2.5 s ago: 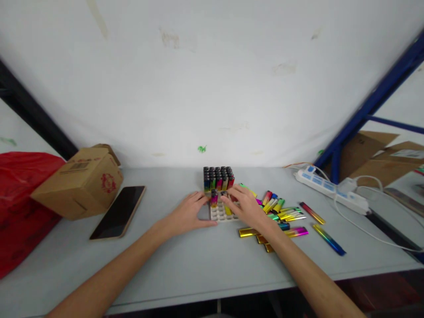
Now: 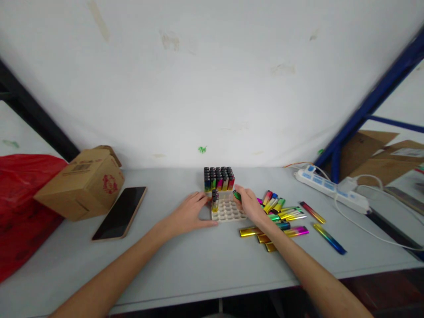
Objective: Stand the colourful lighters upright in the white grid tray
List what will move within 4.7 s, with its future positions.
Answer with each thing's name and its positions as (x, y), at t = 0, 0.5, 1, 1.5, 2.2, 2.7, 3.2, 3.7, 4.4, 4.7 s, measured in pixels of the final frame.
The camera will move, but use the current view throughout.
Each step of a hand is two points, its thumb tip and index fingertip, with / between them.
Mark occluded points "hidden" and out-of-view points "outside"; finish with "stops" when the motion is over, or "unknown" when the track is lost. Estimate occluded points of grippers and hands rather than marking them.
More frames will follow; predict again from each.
green and gold lighter: (238, 196) (237, 197) (234, 194) (219, 208) stops
magenta and gold lighter: (259, 201) (259, 201) (259, 201) (259, 201) (249, 198) (250, 189) (238, 190) (239, 196) (239, 196) (233, 196)
right hand: (232, 182)/(239, 203) (232, 185)/(238, 204) (226, 190)/(226, 199) (216, 205)/(222, 211) (246, 195)/(248, 197) (245, 185)/(249, 188) (229, 187)/(237, 198) (230, 195)/(238, 204) (230, 195)/(237, 203) (225, 195)/(229, 202)

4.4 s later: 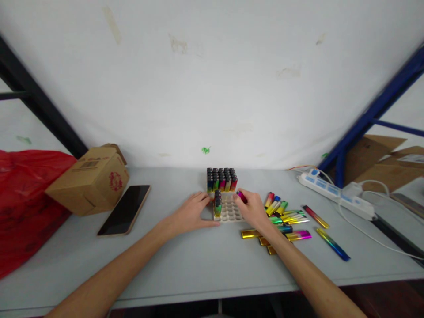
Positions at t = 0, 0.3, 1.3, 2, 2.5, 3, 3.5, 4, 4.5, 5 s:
magenta and gold lighter: (242, 197) (236, 197) (215, 214) stops
green and gold lighter: hidden hidden hidden (250, 189) (247, 193) (248, 196) (245, 197) (241, 194) (228, 199) (223, 200)
right hand: (232, 195)/(239, 204) (227, 195)/(231, 203) (233, 197)/(237, 208) (244, 191)/(245, 187) (243, 184)/(241, 192) (236, 191)/(248, 203) (232, 191)/(246, 205) (231, 192)/(238, 201) (225, 197)/(230, 205) (249, 185)/(248, 188)

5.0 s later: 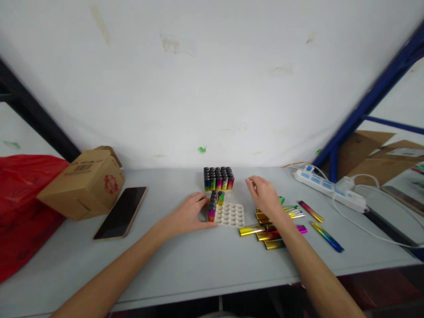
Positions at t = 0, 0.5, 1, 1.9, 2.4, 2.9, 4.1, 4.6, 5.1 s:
red and gold lighter: (261, 191) (258, 189) (243, 191) (241, 195) (240, 194) (228, 200) (220, 202) stops
blue and gold lighter: (270, 196) (270, 196) (270, 196) (270, 196) (270, 196) (270, 196) (258, 192) (247, 187) (243, 193)
right hand: (246, 183)/(245, 186) (256, 188)/(255, 182) (241, 179)/(238, 184) (230, 190)/(240, 202) (229, 191)/(236, 200) (224, 194)/(232, 205) (253, 192)/(255, 195) (241, 177)/(244, 192) (237, 182)/(244, 202)

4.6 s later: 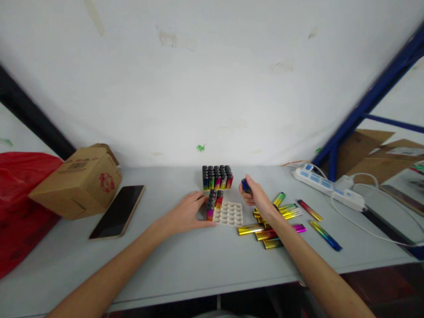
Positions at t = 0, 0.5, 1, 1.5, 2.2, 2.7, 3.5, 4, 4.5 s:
blue and gold lighter: (246, 185) (241, 192) (238, 191) (224, 200) (220, 203) stops
silver and gold lighter: (270, 199) (270, 199) (270, 199) (270, 199) (270, 199) (263, 193) (240, 192) stops
right hand: (240, 175)/(242, 191) (236, 180)/(243, 201) (235, 177)/(235, 198) (222, 198)/(227, 204) (216, 204)/(221, 206) (255, 186)/(256, 187) (229, 188)/(241, 200) (227, 188)/(239, 201) (229, 192)/(237, 201)

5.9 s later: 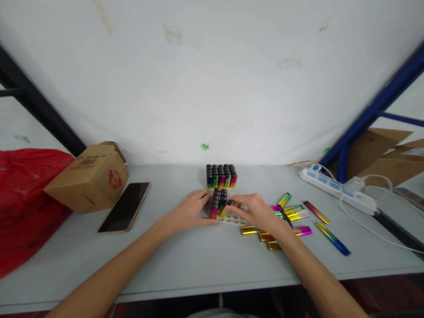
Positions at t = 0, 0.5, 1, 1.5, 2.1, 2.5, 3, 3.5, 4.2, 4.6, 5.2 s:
white grid tray: (230, 213) (230, 211) (230, 209) (231, 204) stops
silver and gold lighter: (251, 230) (251, 230) (251, 227) (243, 182) (244, 185) (243, 191) (242, 191) (243, 192) (236, 191) (229, 201) (224, 206)
left hand: (219, 223)/(217, 202) (219, 222)/(215, 202) (220, 220)/(214, 203) (220, 215)/(213, 199) stops
right hand: (223, 207)/(231, 214) (224, 206)/(234, 211) (245, 230)/(247, 228) (238, 187)/(241, 179) (236, 180)/(236, 188) (234, 190)/(246, 201) (231, 190)/(244, 201) (235, 193)/(244, 202) (233, 191)/(233, 195) (229, 196)/(230, 201) (221, 207)/(225, 206)

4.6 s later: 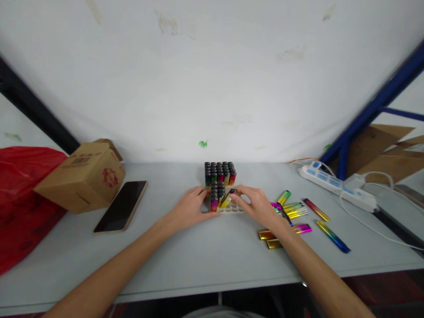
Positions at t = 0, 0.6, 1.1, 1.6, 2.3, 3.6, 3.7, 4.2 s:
magenta and gold lighter: (275, 206) (275, 206) (267, 203) (261, 187) (243, 176) (240, 187) stops
right hand: (228, 195)/(229, 199) (220, 205)/(224, 205) (254, 194)/(256, 198) (255, 190)/(252, 190) (237, 170)/(239, 183) (228, 185)/(235, 194) (230, 186)/(235, 194) (229, 185)/(230, 189)

